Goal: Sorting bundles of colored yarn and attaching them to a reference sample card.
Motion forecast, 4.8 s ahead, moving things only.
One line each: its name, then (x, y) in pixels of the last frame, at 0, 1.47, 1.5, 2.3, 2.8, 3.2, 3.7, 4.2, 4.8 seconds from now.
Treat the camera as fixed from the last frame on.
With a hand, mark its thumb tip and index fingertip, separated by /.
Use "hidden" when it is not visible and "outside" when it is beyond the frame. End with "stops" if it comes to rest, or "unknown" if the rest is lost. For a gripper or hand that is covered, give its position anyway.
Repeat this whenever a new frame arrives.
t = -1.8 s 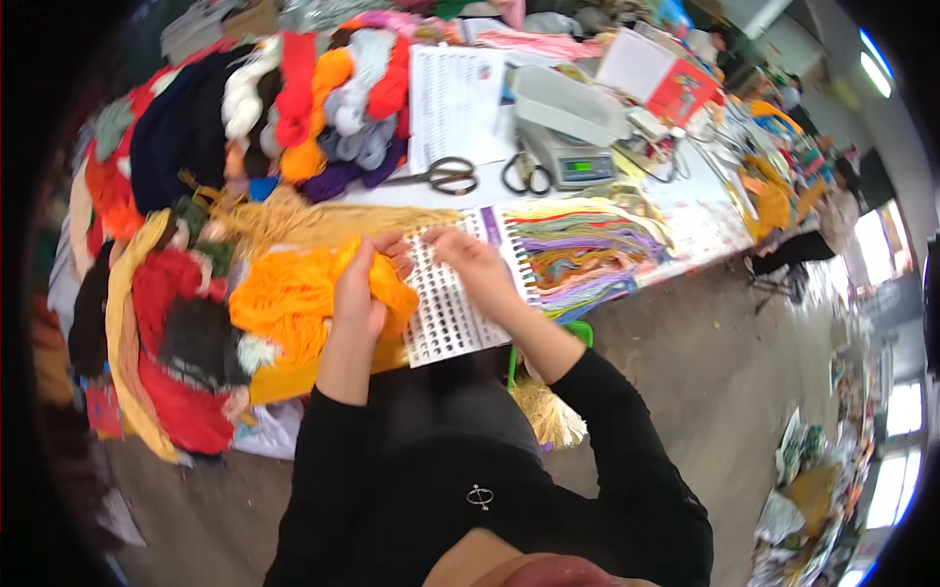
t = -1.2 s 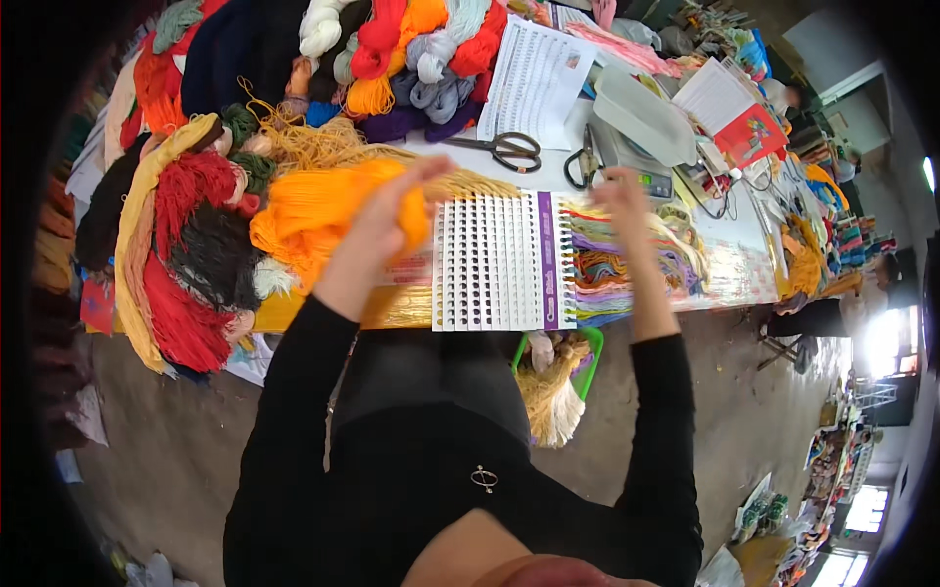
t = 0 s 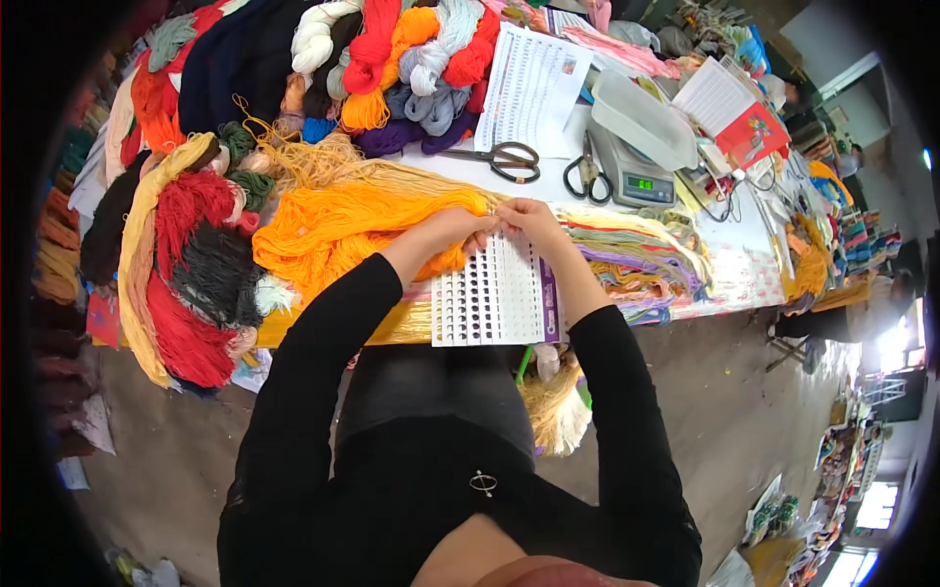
bright orange yarn skein: (345, 227) (319, 245) (319, 243) (344, 241) (336, 235) (339, 229) (318, 223) (353, 243) (314, 232)
left hand: (486, 212)/(487, 225) (399, 194)/(425, 211) (370, 189)/(391, 206) (487, 207)/(494, 218) (494, 206)/(494, 219) (498, 207)/(496, 219) (300, 127)/(306, 129) (475, 203)/(503, 208) (224, 167)/(246, 138)
right hand: (499, 206)/(497, 215) (592, 191)/(582, 195) (631, 192)/(622, 198) (510, 212)/(509, 218) (505, 208)/(508, 216) (510, 208)/(507, 214) (511, 205)/(506, 215) (494, 227)/(485, 232) (794, 243)/(787, 241)

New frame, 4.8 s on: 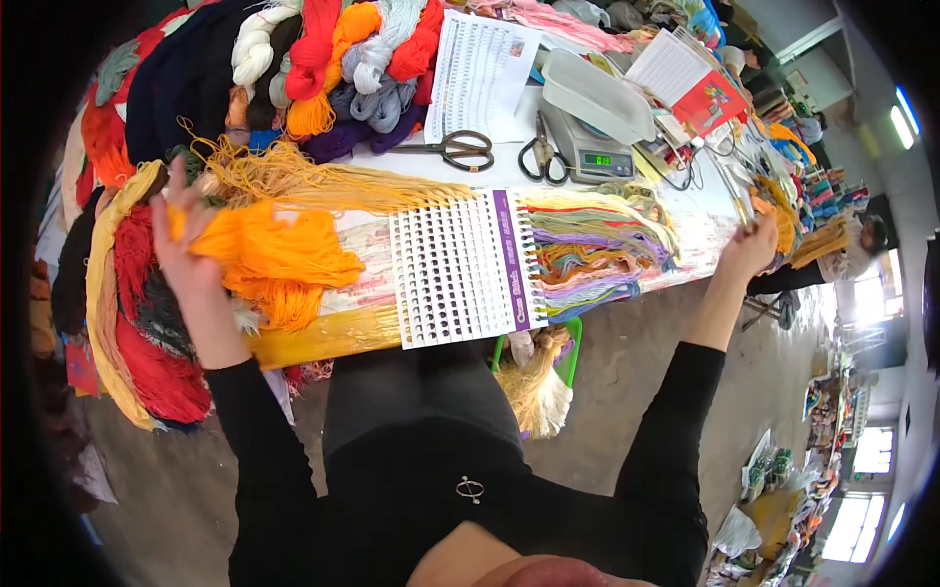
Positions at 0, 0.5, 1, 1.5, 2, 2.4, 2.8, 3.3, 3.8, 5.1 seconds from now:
bright orange yarn skein: (272, 249) (312, 247) (306, 243) (312, 237) (301, 235) (309, 254) (308, 255) (311, 256) (288, 256) (302, 234)
left hand: (176, 194)/(195, 161) (450, 201)/(462, 212) (460, 203)/(461, 217) (456, 208)/(455, 219) (281, 142)/(292, 145) (425, 202)/(458, 205) (413, 209)/(446, 206) (386, 207)/(423, 201) (192, 197)/(226, 161) (427, 139)/(437, 144)
right hand: (758, 211)/(751, 210) (475, 206)/(475, 213) (469, 204)/(471, 210) (472, 204)/(470, 210) (475, 199)/(470, 207) (449, 227)/(443, 232) (454, 230)/(448, 238) (454, 238)/(448, 247) (745, 205)/(740, 211) (482, 202)/(484, 208)

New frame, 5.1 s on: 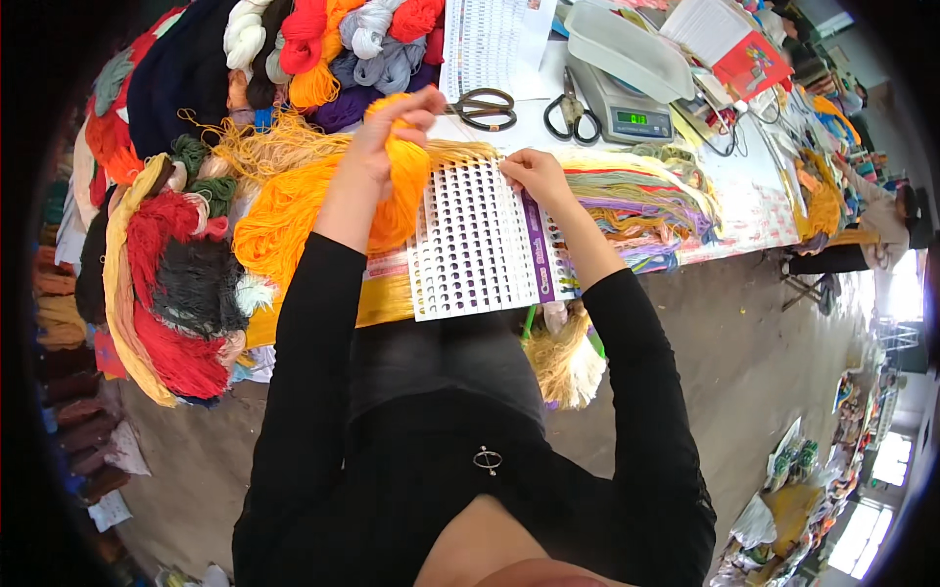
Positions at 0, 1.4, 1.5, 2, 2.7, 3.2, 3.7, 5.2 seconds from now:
bright orange yarn skein: (308, 205) (302, 224) (336, 216) (319, 221) (332, 200) (321, 201) (272, 224) (335, 336)
left hand: (437, 98)/(450, 104) (377, 146)/(405, 167) (298, 152)/(314, 165) (465, 151)/(483, 161) (496, 153)/(496, 164) (460, 142)/(458, 146) (197, 115)/(234, 83) (299, 339)/(320, 300)
right hand: (505, 164)/(508, 170) (588, 151)/(575, 148) (709, 161)/(706, 165) (542, 157)/(539, 157) (517, 163)/(518, 167) (516, 162)/(512, 170) (530, 144)/(519, 149) (391, 372)/(392, 355)

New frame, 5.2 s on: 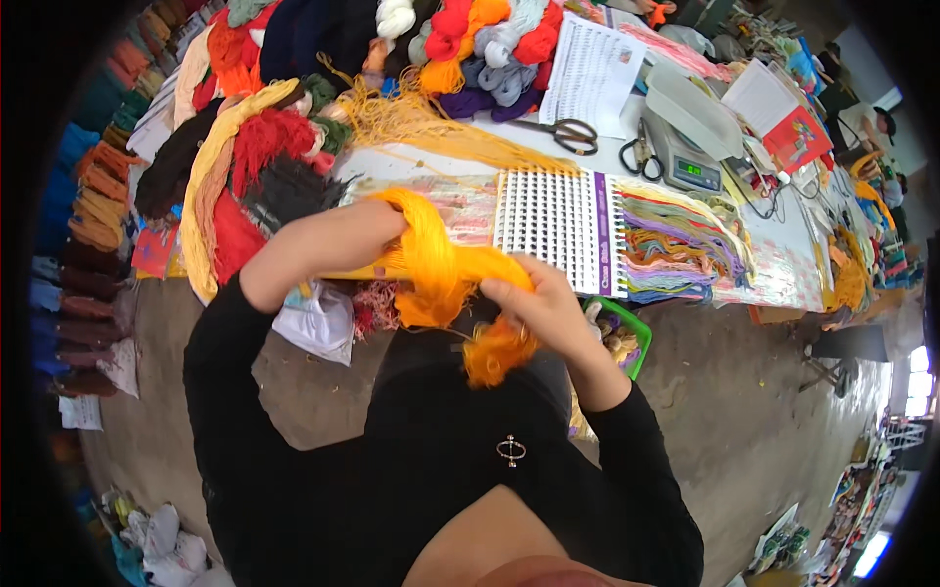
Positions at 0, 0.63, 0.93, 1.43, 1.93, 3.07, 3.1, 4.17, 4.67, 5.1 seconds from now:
bright orange yarn skein: (433, 257) (411, 251) (407, 244) (464, 179) (454, 161) (451, 141) (449, 132) (736, 445) (707, 462) (686, 463)
left hand: (392, 258)/(419, 234) (356, 256)/(354, 245) (350, 220)/(357, 199) (419, 93)/(416, 82) (440, 84)/(440, 80) (410, 89)/(404, 74) (406, 90)/(403, 78) (539, 234)/(542, 211) (421, 56)/(427, 69) (397, 111)/(405, 118)
right hand: (485, 285)/(483, 279) (502, 275)/(500, 287) (487, 290)/(490, 254) (500, 127)/(489, 122) (477, 122)/(484, 115) (478, 121)/(473, 114) (486, 118)/(479, 109) (777, 461)/(779, 436) (720, 475)/(722, 457) (699, 480)/(709, 470)

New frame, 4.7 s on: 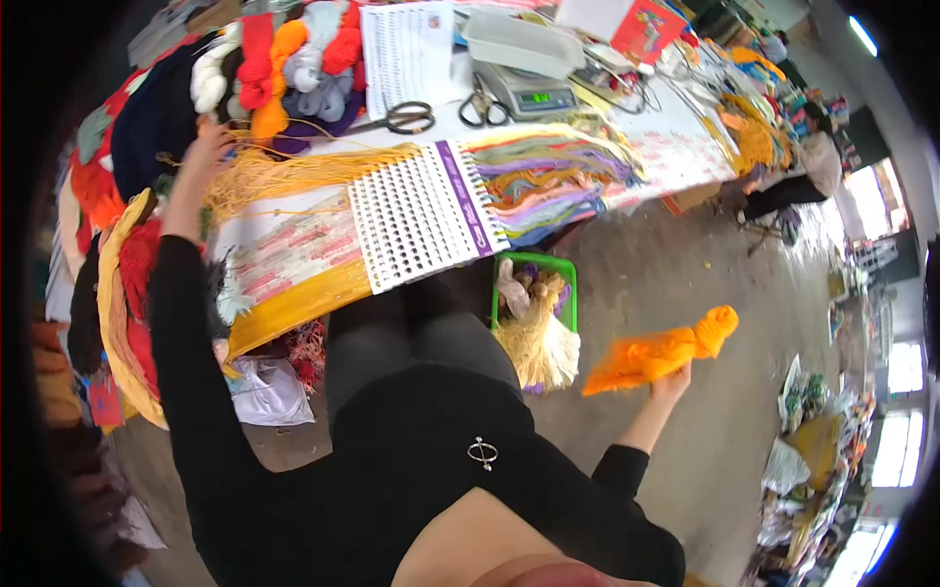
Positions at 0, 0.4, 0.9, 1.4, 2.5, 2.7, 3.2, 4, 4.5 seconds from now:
bright orange yarn skein: (664, 352) (644, 363) (524, 313) stops
pale yellow yarn skein: (109, 286) (109, 286) (109, 286) (109, 286) (109, 286) (109, 286) (109, 286) (83, 352) (67, 300)
white perforated sample card with purple strip: (421, 216) (421, 216) (421, 216) (391, 212) (394, 217) (396, 212) (400, 214) (373, 227) (336, 240)
left hand: (215, 121)/(229, 128) (211, 187)/(223, 188) (237, 223)/(244, 219) (310, 186)/(321, 180) (325, 163)/(325, 151) (415, 208)/(415, 171) (414, 214)/(416, 180) (97, 282)/(92, 265) (69, 294)/(65, 285)
right hand: (689, 354)/(683, 336) (671, 367)/(676, 354) (555, 280)/(558, 272) (434, 153)/(430, 152) (415, 163)/(413, 161) (418, 165)/(414, 160) (426, 162)/(423, 160) (416, 144)/(407, 144) (362, 190)/(351, 192)

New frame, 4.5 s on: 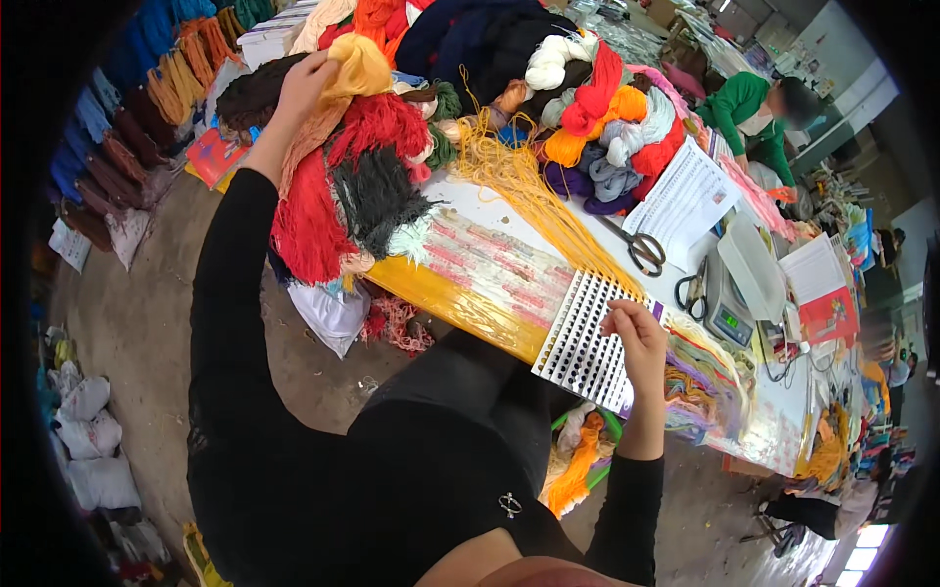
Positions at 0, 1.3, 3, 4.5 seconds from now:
pale yellow yarn skein: (350, 70) (354, 172) (583, 441) (508, 360)
left hand: (331, 61)/(334, 50) (349, 128)/(365, 115) outside (493, 302)/(502, 293)
right hand: (620, 315)/(611, 307) (435, 160)/(429, 163) (660, 459)/(629, 393) (513, 344)/(526, 331)

